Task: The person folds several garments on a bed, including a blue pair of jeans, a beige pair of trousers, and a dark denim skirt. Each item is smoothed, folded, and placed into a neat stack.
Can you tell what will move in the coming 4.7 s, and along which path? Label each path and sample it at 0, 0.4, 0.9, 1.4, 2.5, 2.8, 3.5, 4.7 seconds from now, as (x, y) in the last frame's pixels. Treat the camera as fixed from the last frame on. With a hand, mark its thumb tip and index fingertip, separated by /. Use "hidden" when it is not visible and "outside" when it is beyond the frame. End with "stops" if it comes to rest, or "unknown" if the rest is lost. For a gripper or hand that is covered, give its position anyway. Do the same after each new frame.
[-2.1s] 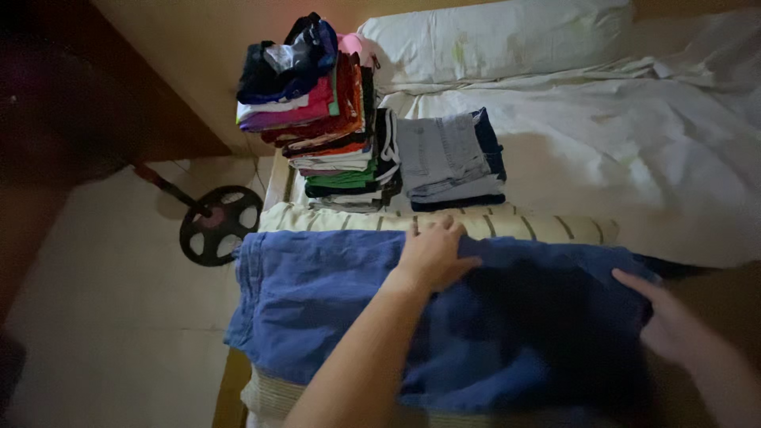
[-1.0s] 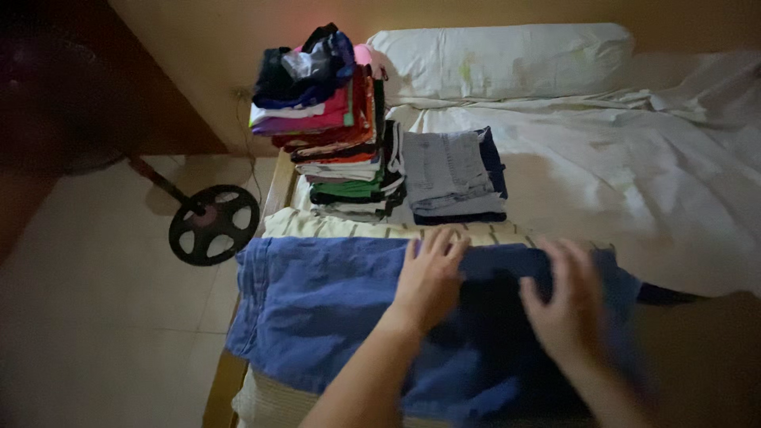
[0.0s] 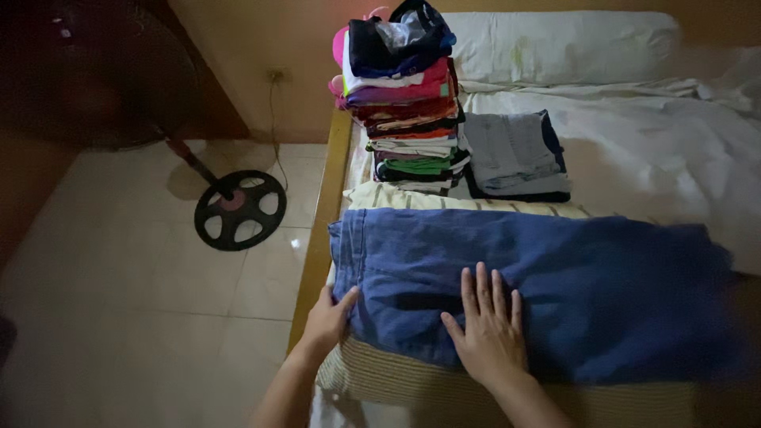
blue jeans: (523, 295) (522, 295) (510, 298) (467, 304) (535, 303) (551, 302) (560, 310) (543, 315)
left hand: (355, 290)/(340, 287) (352, 296)/(355, 294) (330, 290)/(336, 270) (280, 306)/(280, 296) (526, 320)/(479, 242) (644, 359)/(552, 256) (569, 348)/(530, 279) (460, 353)/(441, 326)
right hand: (443, 314)/(467, 267) (441, 316)/(472, 269) (416, 310)/(441, 261) (417, 315)/(412, 270) (515, 265)/(483, 272) (560, 269)/(540, 275) (640, 303)/(629, 305) (625, 320)/(613, 326)

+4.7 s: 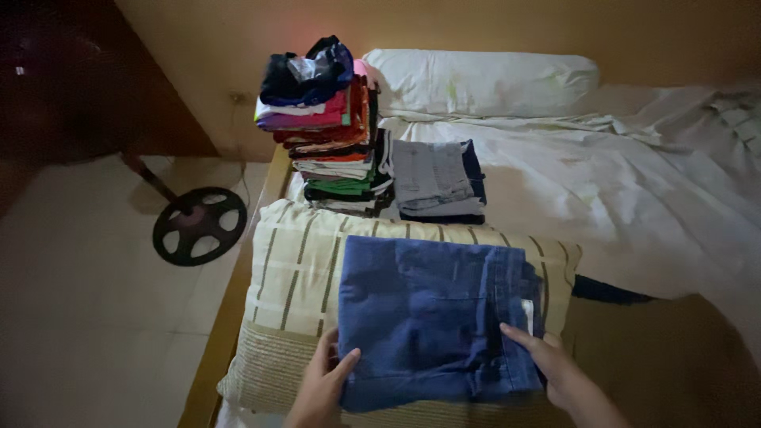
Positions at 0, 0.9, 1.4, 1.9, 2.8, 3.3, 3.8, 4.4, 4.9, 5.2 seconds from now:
blue jeans: (438, 321) (431, 317) (436, 314) (434, 314) (430, 311) (434, 318) (433, 318) (426, 311) (461, 278) (484, 308)
left hand: (356, 352)/(348, 329) (334, 346)/(345, 344) (351, 335)/(349, 331) (350, 340)/(348, 337) (355, 318)/(354, 318) (368, 309)/(367, 304) (366, 309)/(372, 325) (360, 299)/(357, 292) (350, 264)/(365, 250) (332, 228)/(385, 279)
right hand: (504, 327)/(504, 335) (497, 308)/(541, 289) (375, 265)/(383, 228) (365, 258)/(381, 243) (441, 229)/(463, 204) (499, 306)/(514, 315) (496, 322)/(509, 327) (502, 311)/(485, 315) (544, 278)/(529, 287) (551, 281)/(547, 283)

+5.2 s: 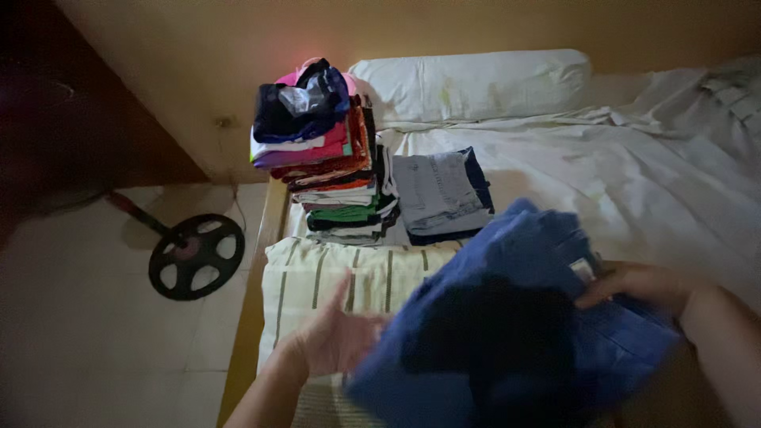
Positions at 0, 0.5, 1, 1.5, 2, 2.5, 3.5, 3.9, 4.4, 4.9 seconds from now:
blue jeans: (511, 331) (475, 312) (460, 319) (465, 312) (484, 265) (496, 220) (457, 163) (441, 179) (441, 185) (451, 177)
left hand: (343, 270)/(407, 321) (426, 311)/(420, 311) (418, 292)/(400, 299) (426, 287)/(426, 292) (433, 234)/(434, 237) (441, 195)/(449, 204) (415, 155)/(399, 140) (415, 218)/(404, 185) (412, 227)/(404, 213) (428, 237)/(421, 220)
right hand: (582, 298)/(576, 298) (504, 262)/(496, 247) (540, 297)/(542, 306) (510, 312)/(557, 325) (550, 270)/(554, 264) (554, 207)/(538, 213) (490, 145)/(492, 134) (483, 205)/(480, 187) (487, 217)/(488, 194) (523, 234)/(525, 210)

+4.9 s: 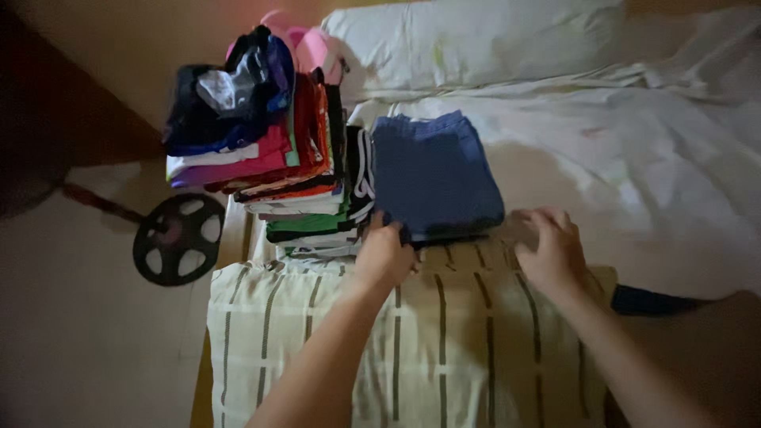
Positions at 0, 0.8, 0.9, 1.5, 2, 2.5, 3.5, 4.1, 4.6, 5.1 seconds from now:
beige trousers: (702, 363) (702, 363) (702, 363) (702, 363) (757, 424) (684, 410) (664, 402) outside outside outside
left hand: (407, 249)/(400, 226) (476, 319)/(470, 272) (523, 324)/(516, 280) (656, 382)/(640, 339) (613, 361)/(575, 329) (586, 379)/(538, 343) (599, 371)/(581, 365) (658, 366)/(636, 348) outside outside
right hand: (520, 243)/(523, 214) (607, 356)/(613, 332) (623, 360)/(628, 337) (749, 375)/(747, 353) outside (748, 373)/(750, 352) (759, 374)/(753, 373) outside outside outside

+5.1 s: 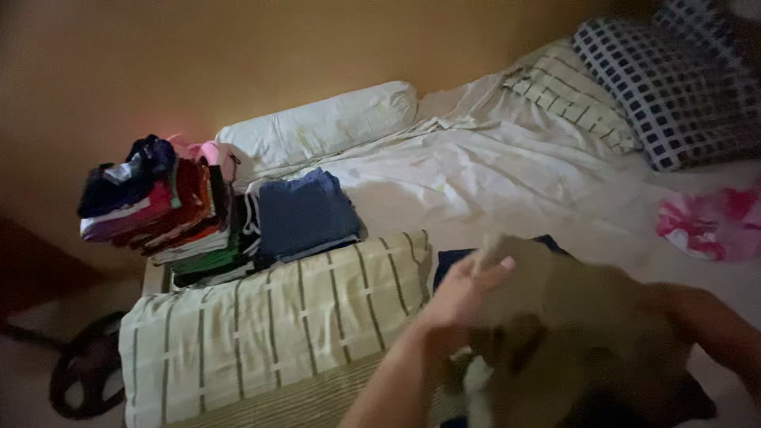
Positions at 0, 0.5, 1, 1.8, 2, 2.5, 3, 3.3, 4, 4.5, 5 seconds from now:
beige trousers: (571, 339) (488, 326) (409, 365) outside outside outside outside outside outside outside outside
left hand: (512, 257)/(523, 257) (366, 258)/(389, 246) (199, 329)/(229, 300) outside outside outside outside/(16, 362) outside outside/(55, 193) outside/(99, 263) outside
right hand: (642, 290)/(639, 295) (586, 269)/(581, 267) (513, 253)/(518, 239) (438, 322)/(405, 271) (453, 333)/(422, 304) (339, 419)/outside outside outside outside outside/(21, 302) outside

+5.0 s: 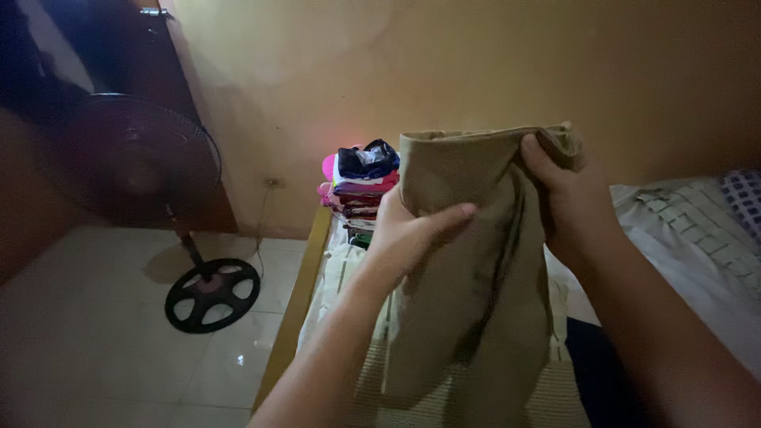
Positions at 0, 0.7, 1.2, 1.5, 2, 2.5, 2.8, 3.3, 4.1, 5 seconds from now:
beige trousers: (476, 273) (463, 280) (488, 311) (463, 316) (452, 295) (440, 294) (439, 303) (433, 312) (444, 345) (443, 354)
left hand: (471, 209)/(455, 179) (459, 202)/(450, 180) (452, 246)/(451, 229) (440, 256)/(433, 248) (431, 242)/(429, 233) (422, 247)/(418, 239) (417, 258)/(402, 254) (410, 287)/(393, 285) (394, 323)/(393, 332) (384, 412)/(384, 407)
right hand: (530, 134)/(526, 131) (512, 234)/(509, 219) (522, 251)/(508, 254) (493, 263)/(495, 267) (472, 249)/(473, 257) (462, 256)/(467, 268) (461, 261)/(471, 263) (471, 299)/(488, 288) (515, 380)/(514, 380) outside

